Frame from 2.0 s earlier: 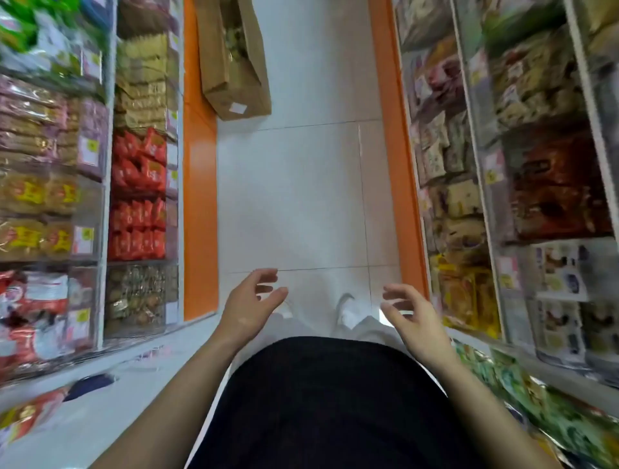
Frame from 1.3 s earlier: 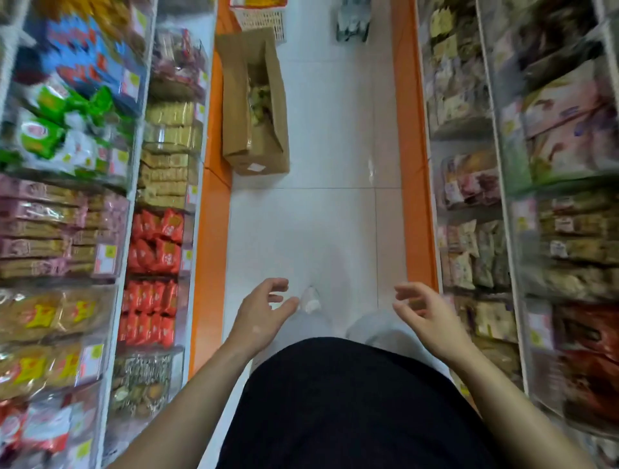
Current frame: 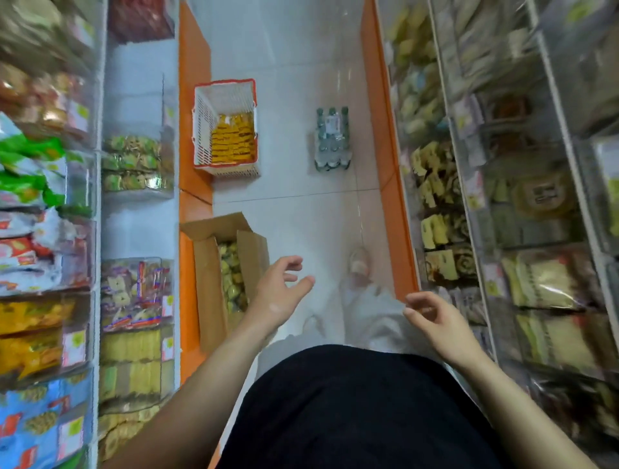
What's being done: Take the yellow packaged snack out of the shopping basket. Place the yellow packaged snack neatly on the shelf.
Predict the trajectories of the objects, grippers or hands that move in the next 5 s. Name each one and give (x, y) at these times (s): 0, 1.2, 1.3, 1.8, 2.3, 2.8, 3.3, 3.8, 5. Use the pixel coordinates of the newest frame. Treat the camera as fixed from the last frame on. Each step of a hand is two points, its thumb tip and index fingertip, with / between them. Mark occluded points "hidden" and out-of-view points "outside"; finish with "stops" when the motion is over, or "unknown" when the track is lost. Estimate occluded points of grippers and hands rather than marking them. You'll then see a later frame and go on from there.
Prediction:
yellow snack packet: hidden hidden hidden hidden hidden hidden (224, 133) (217, 126) (192, 85)
left hand: (311, 276)/(302, 260) outside outside outside outside (211, 103)/(210, 113) (229, 133)/(216, 136) (217, 126)/(205, 131) (184, 77)/(174, 89)
right hand: (404, 312)/(404, 304) outside outside outside outside (224, 91)/(223, 95) (228, 130)/(217, 133) (219, 126)/(211, 126) (188, 82)/(183, 90)

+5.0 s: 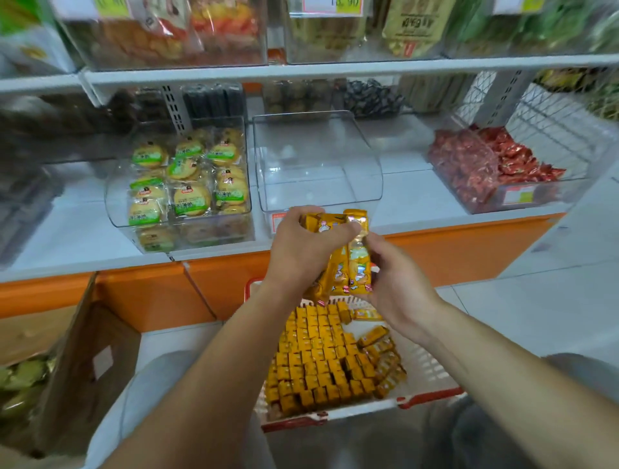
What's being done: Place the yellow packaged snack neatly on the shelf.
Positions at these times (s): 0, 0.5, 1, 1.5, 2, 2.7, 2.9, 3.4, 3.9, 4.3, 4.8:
yellow snack packet: (358, 251) (369, 199) (305, 158) (271, 159) (268, 154) stops
yellow snack packet: (338, 256) (350, 209) (252, 179) (237, 182) (252, 182) (329, 179) (336, 176) (331, 156) (283, 145) (279, 152) (279, 152)
yellow snack packet: (324, 266) (320, 230) (242, 206) (227, 185) (243, 181) (310, 199) (315, 192) (283, 184) (249, 182) (242, 185) (286, 168)
yellow snack packet: (310, 227) (311, 188) (225, 166) (216, 176) (231, 173) (300, 179) (301, 190) (265, 182) (229, 180) (224, 182) (266, 177)
left hand: (361, 225)/(329, 212) (358, 186)/(327, 167) (267, 163)/(240, 147) (257, 177)/(229, 163) (268, 167)/(240, 158) (319, 163)/(307, 157) (322, 175)/(306, 161) (282, 166)/(267, 151) (246, 165)/(229, 151) (240, 170)/(223, 154) (281, 151)/(270, 144)
right hand: (362, 239)/(340, 233) (375, 201)/(368, 193) (304, 158)/(315, 139) (270, 155)/(270, 143) (278, 149)/(276, 144) (330, 189)/(325, 176) (338, 186)/(331, 179) (334, 162)/(349, 145) (286, 144)/(284, 135) (283, 151)/(288, 135) (289, 176)/(288, 164)

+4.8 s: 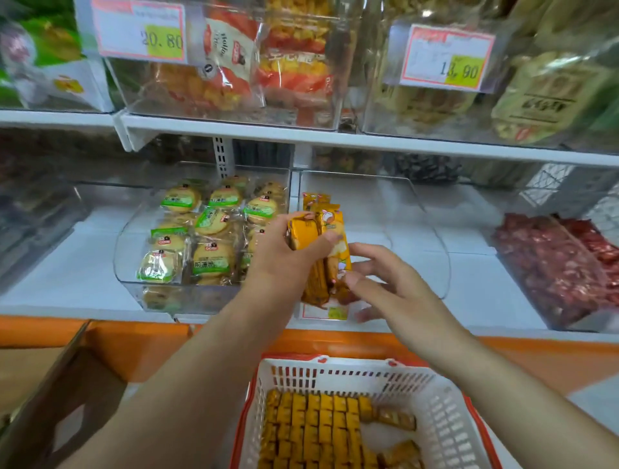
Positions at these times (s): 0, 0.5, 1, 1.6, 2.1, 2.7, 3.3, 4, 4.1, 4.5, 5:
yellow snack packet: (336, 251) (406, 275) (375, 240) (335, 215) stops
yellow snack packet: (309, 257) (340, 287) (305, 272) (275, 252) (284, 256) (390, 270) (381, 247) (349, 217) stops
left hand: (335, 230)/(320, 216) (368, 273)/(361, 248) (334, 243)/(323, 228) (293, 240)/(285, 219) (308, 236)/(292, 219) (381, 264)/(364, 259) (343, 252)/(329, 232) (309, 277)/(282, 223) (308, 273)/(282, 222) (328, 281)/(317, 247) (350, 439)/(339, 413)
right hand: (341, 270)/(340, 249) (412, 268)/(416, 250) (380, 223)/(390, 215) (336, 208)/(338, 199) (343, 218)/(348, 207) (409, 262)/(416, 253) (386, 232)/(391, 215) (353, 207)/(353, 194) (352, 207)/(358, 194) (373, 272)/(377, 261) (385, 436)/(384, 424)

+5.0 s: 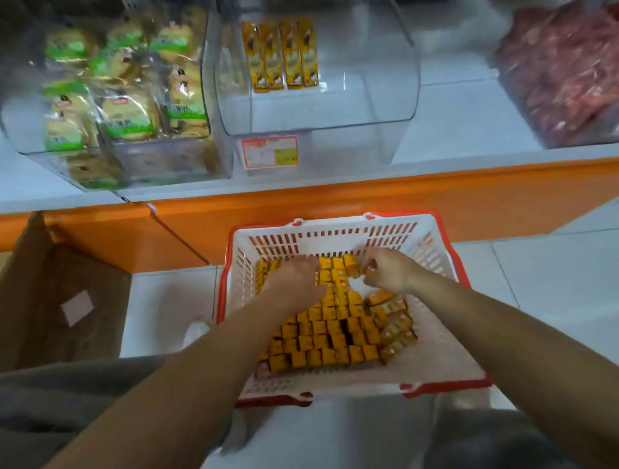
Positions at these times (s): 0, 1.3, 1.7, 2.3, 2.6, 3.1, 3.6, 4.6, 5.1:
yellow snack packet: hidden (348, 274) (351, 264) (348, 256) (352, 260) (374, 203) (373, 204) (367, 86) (324, 31)
yellow snack packet: hidden hidden hidden hidden hidden (352, 207) (333, 211) (244, 130) (178, 89)
yellow snack packet: hidden hidden (327, 266) (324, 257) (324, 247) (309, 201) (302, 168) (222, 86) (159, 55)
yellow snack packet: hidden hidden hidden hidden hidden hidden (288, 154) (197, 57) (136, 34)
left hand: (327, 284)/(318, 266) (332, 288)/(327, 256) (334, 278)/(323, 251) (332, 266)/(323, 242) (333, 256)/(323, 229) (339, 174)/(323, 158) (356, 132)/(318, 147) (279, 47)/(229, 48) (200, 16)/(166, 29)
right hand: (364, 280)/(363, 271) (334, 287)/(333, 258) (341, 272)/(351, 257) (338, 265)/(342, 252) (344, 259)/(348, 258) (380, 139)/(331, 175) (401, 126)/(341, 152) (388, 67)/(369, 52) (323, 34)/(327, 2)

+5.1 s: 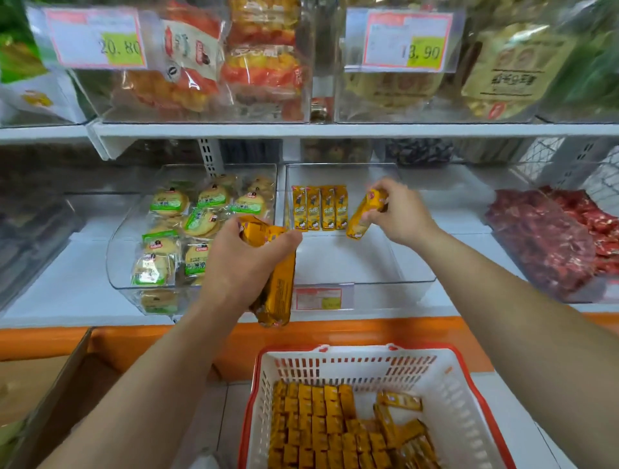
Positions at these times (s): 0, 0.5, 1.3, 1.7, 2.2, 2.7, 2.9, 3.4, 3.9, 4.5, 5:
yellow snack packet: (366, 214) (355, 206) stops
yellow snack packet: (280, 278) (269, 277) (340, 285) (360, 285) (398, 239) (376, 204) (373, 207) stops
yellow snack packet: (263, 247) (248, 235) (333, 277) (355, 299) (328, 284) (312, 267) (307, 264) (314, 267) (380, 302) (424, 307) (403, 214)
yellow snack packet: (251, 234) (240, 236) (307, 251) (323, 263) (298, 274) (288, 270) (283, 273) (288, 275) (334, 290) (348, 303) (313, 275)
left hand: (298, 227)/(270, 228) (284, 233)/(259, 230) (361, 236)/(338, 252) (355, 249)/(351, 251) (322, 246)/(311, 239) (310, 241)/(301, 231) (304, 244)/(297, 234) (308, 246)/(302, 239) (359, 264)/(360, 262) (380, 293)/(375, 278) (337, 259)/(331, 246)
right hand: (364, 215)/(368, 195) (362, 196)/(356, 189) (338, 305)/(341, 273) (361, 308)/(371, 252) (404, 244)/(415, 224) (380, 198)/(375, 182) (375, 199)/(370, 190) (371, 192)/(371, 173) (357, 321)/(366, 281) (404, 272)/(408, 248) (406, 213)/(403, 194)

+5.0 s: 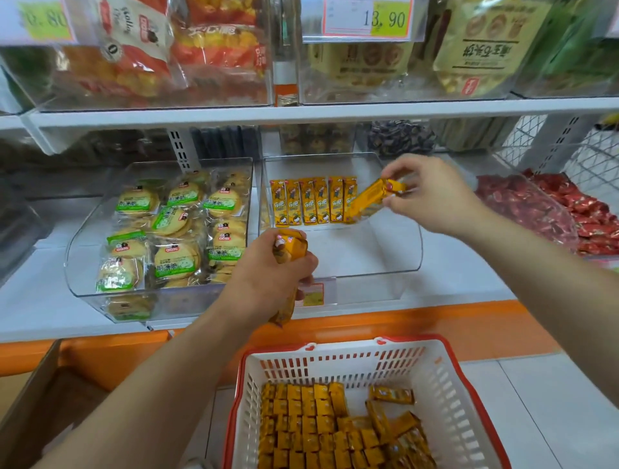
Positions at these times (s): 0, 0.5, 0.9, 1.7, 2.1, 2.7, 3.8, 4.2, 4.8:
yellow snack packet: (373, 199) (357, 192) (362, 205) stops
yellow snack packet: (288, 271) (280, 264) (284, 269) (355, 261) (378, 265) (386, 196) (348, 188) (349, 191) (348, 211)
left hand: (313, 252)/(306, 240) (301, 250)/(298, 239) (304, 244)/(301, 242) (351, 248)/(350, 232) (368, 277)/(361, 263) (352, 198)/(341, 172) (336, 206)/(324, 180) (336, 205)/(327, 178) (333, 205)/(329, 179)
right hand: (385, 202)/(380, 182) (365, 190)/(359, 177) (365, 184)/(364, 169) (358, 287)/(354, 261) (393, 242)/(388, 224) (388, 189)/(389, 170) (351, 181)/(349, 172) (352, 190)/(351, 182) (351, 208)/(350, 196)

